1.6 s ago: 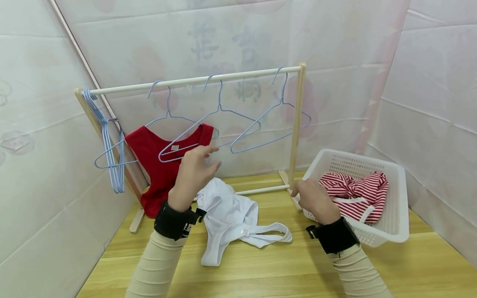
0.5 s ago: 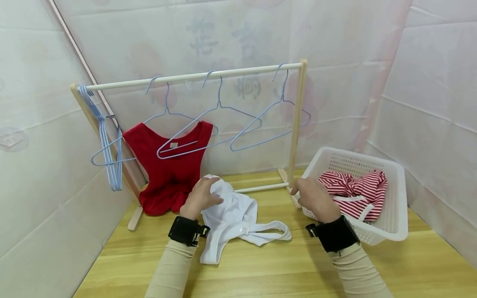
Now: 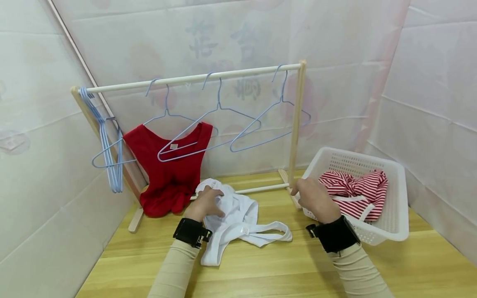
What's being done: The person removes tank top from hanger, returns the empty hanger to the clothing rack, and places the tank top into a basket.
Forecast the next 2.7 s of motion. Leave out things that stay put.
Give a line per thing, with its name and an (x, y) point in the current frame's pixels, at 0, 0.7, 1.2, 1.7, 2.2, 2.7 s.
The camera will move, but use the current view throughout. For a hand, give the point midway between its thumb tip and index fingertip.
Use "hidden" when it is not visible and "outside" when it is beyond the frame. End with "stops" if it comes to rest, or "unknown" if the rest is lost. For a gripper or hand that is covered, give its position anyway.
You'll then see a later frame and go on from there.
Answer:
left hand: (226, 208) (220, 213) (218, 211) stops
right hand: (301, 199) (302, 199) (302, 200) (304, 201) (321, 201) (352, 198)

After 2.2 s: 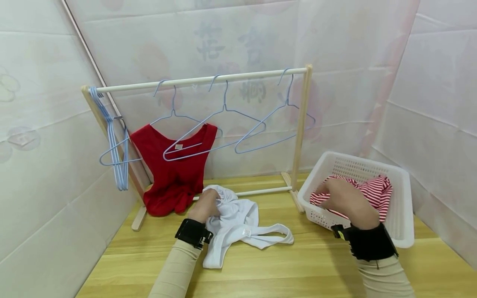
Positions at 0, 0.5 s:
right hand: (325, 205) (356, 202)

